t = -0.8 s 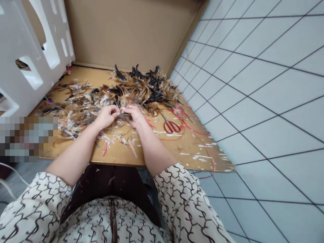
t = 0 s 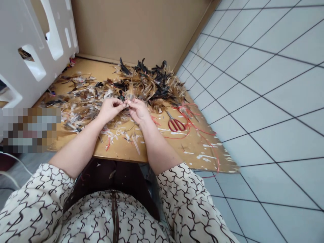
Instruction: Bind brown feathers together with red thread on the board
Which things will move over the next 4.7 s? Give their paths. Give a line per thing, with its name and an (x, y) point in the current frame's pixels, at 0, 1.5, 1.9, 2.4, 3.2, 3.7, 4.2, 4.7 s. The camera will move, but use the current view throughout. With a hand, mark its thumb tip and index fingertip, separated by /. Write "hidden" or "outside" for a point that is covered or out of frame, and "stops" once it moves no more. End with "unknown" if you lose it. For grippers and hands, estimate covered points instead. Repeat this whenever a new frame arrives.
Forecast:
small bunch of brown feathers: (129, 97) (133, 93) (131, 95) (127, 96) (127, 96) (129, 95) (127, 97) (118, 109)
left hand: (126, 104)/(124, 107) (113, 98)/(113, 97) (117, 100)/(117, 100) (123, 104)/(122, 104) (125, 104)/(124, 106) (122, 118)/(114, 118) (114, 119)/(112, 120) (112, 115)/(108, 115)
right hand: (125, 101)/(128, 101) (126, 98)/(131, 101) (123, 100)/(129, 103) (120, 99)/(126, 103) (120, 99)/(124, 102) (123, 99)/(129, 103) (120, 101)/(128, 105) (117, 115)/(122, 115)

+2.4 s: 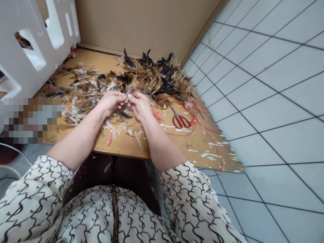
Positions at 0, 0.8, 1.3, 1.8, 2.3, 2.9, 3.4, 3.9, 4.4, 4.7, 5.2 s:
small bunch of brown feathers: (131, 90) (131, 90) (134, 89) (131, 90) (121, 104) (131, 90) (128, 89) (130, 90) (131, 89) (129, 90) (129, 91)
left hand: (127, 98)/(126, 98) (128, 99)/(127, 100) (125, 113)/(117, 113) (117, 114)/(115, 114) (114, 109)/(111, 110) (125, 96)/(121, 91) (128, 94)/(125, 94) (123, 91)/(121, 93) (127, 97)/(128, 98) stops
right hand: (124, 93)/(130, 97) (123, 93)/(128, 96) (126, 92)/(133, 97) (124, 95)/(132, 99) (120, 109)/(125, 110) (129, 94)/(135, 94) (123, 98)/(128, 98) (125, 95)/(130, 95) (127, 93)/(133, 97) (127, 94)/(131, 97) (127, 94)/(130, 97)

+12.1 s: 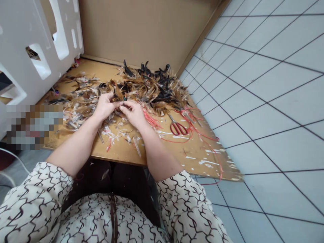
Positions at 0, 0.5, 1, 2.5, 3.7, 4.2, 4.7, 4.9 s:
small bunch of brown feathers: (118, 97) (121, 101) (120, 101) (127, 100) stops
left hand: (126, 103)/(122, 101) (124, 106)/(121, 102) (126, 106)/(122, 103) (128, 106)/(121, 104) (127, 106)/(122, 106) (126, 106)/(122, 103) (127, 107)/(123, 103) (128, 111)/(124, 106)
right hand: (119, 107)/(118, 108) (121, 109)/(122, 113) (120, 110)/(122, 114) (123, 104)/(125, 107) (126, 102)/(127, 106) (124, 102)/(125, 106) (122, 102)/(124, 107) (125, 102)/(126, 105)

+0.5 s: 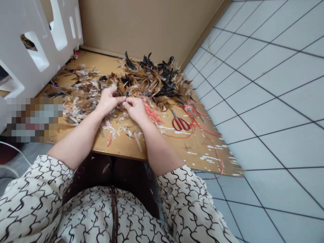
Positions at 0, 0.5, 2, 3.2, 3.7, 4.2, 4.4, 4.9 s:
small bunch of brown feathers: (122, 95) (121, 95) (129, 94) (129, 93) (130, 92) (128, 92) (130, 92) (132, 93)
left hand: (126, 100)/(123, 96) (127, 100)/(124, 97) (129, 100)/(123, 98) (129, 100)/(123, 100) (127, 99)/(124, 96) (128, 101)/(124, 96) (130, 105)/(125, 100) (123, 121)/(124, 120)
right hand: (122, 103)/(124, 108) (121, 104)/(123, 108) (125, 98)/(127, 102) (128, 96)/(129, 100) (125, 95)/(127, 100) (123, 96)/(126, 101) (127, 95)/(127, 99) (126, 95)/(128, 99)

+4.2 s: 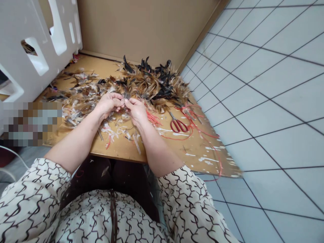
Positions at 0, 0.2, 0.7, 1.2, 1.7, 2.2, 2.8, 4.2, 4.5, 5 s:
small bunch of brown feathers: (127, 95) (128, 95) (130, 96) (127, 96) (125, 97) (123, 98) (125, 97) (121, 101) (121, 102) (135, 94)
left hand: (127, 104)/(123, 99) (128, 108)/(124, 103) (122, 123)/(122, 123) (124, 101)/(119, 98) (122, 100)/(118, 95) (120, 101)/(118, 95) (114, 94)/(112, 91) (122, 110)/(118, 109) (122, 109)/(119, 106) (117, 106)/(116, 107)
right hand: (122, 99)/(124, 104) (125, 98)/(126, 102) (124, 98)/(126, 102) (125, 98)/(125, 102) (122, 101)/(122, 104) (122, 102)/(123, 106) (125, 103)/(127, 108) (122, 104)/(124, 109) (121, 106)/(125, 112) (132, 98)/(133, 104)

